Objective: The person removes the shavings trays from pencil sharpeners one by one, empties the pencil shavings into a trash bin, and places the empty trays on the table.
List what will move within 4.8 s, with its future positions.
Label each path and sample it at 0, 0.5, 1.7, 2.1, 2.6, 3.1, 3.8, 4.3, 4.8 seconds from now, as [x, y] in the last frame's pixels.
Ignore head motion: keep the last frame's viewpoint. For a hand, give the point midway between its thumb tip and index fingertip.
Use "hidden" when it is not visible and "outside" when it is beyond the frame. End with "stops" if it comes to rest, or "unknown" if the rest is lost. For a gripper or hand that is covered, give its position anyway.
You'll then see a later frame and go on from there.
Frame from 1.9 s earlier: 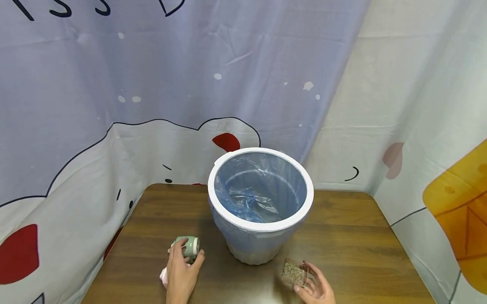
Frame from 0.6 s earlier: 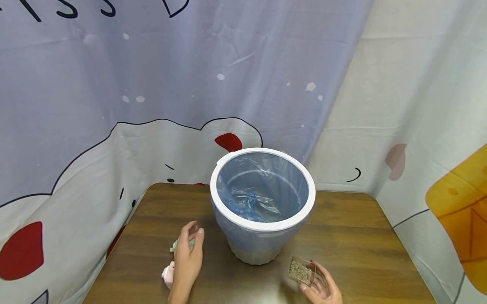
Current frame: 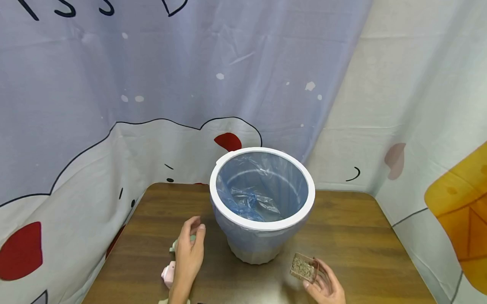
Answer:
clear plastic shavings tray: [304, 268] [305, 267] [307, 263] [307, 263] [307, 262] [308, 260] [308, 257] [310, 255] [313, 253]
left hand: [199, 219] [202, 214] [210, 197] [216, 196] stops
right hand: [306, 268] [308, 267] [311, 264] [309, 264] [310, 263] [311, 262] [312, 259] [314, 257] [317, 255]

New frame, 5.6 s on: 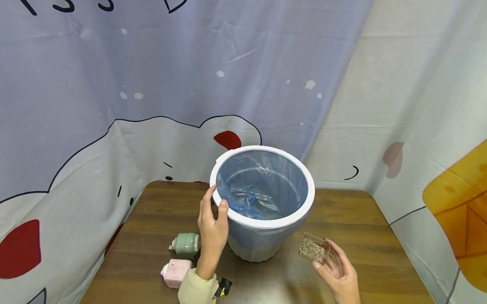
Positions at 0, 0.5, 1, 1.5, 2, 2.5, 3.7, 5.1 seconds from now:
clear plastic shavings tray: [314, 248] [314, 246] [316, 243] [321, 242] [322, 239] [323, 237] [323, 230] [323, 224]
right hand: [317, 250] [317, 248] [320, 246] [325, 244] [326, 242] [326, 239] [325, 232] [325, 226]

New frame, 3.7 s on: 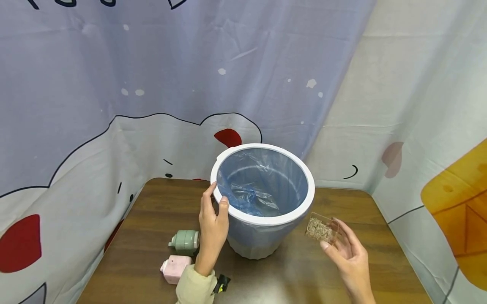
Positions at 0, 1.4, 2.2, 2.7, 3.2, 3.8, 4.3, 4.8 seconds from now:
clear plastic shavings tray: [322, 228] [322, 222] [322, 218] [325, 215] [322, 211] [320, 208] [314, 203] [308, 197]
right hand: [325, 229] [325, 224] [325, 220] [328, 218] [327, 214] [323, 209] [317, 204] [310, 199]

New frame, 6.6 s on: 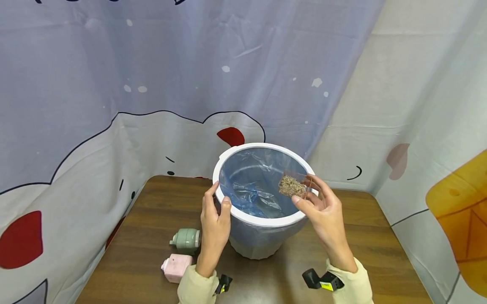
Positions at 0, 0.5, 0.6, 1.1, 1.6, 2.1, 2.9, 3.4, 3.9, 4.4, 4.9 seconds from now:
clear plastic shavings tray: [294, 185] [292, 183] [291, 183] [289, 183] [288, 184] [286, 185] [284, 188] [283, 189] [281, 189] [279, 187] [276, 185]
right hand: [297, 186] [294, 184] [293, 184] [291, 185] [288, 186] [287, 186] [282, 190] [282, 191] [282, 191] stops

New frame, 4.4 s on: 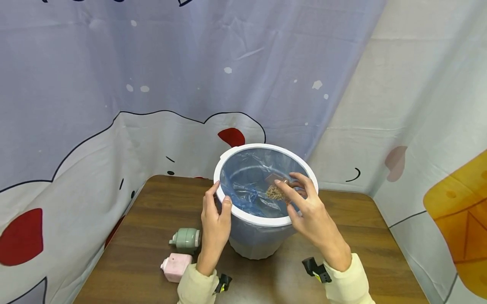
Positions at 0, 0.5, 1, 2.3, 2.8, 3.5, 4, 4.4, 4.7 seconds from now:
clear plastic shavings tray: [279, 187] [277, 185] [275, 187] [289, 185] [292, 185] [296, 186] stops
right hand: [280, 191] [279, 192] [277, 195] [291, 189] [294, 189] [298, 189] stops

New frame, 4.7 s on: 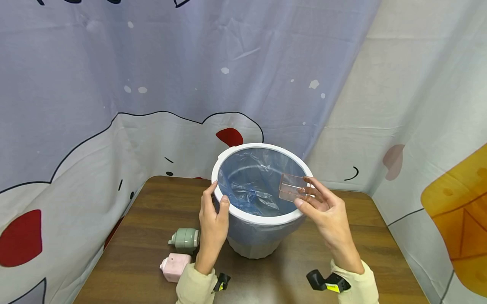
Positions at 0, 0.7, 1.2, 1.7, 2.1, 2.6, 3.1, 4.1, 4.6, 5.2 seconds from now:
clear plastic shavings tray: [294, 188] [300, 191] [305, 192] [312, 194] [315, 196] [318, 201] [321, 207] [323, 218] [329, 220] [326, 225]
right hand: [297, 189] [303, 191] [309, 194] [314, 196] [318, 198] [322, 202] [324, 207] [325, 217] [332, 220] [329, 226]

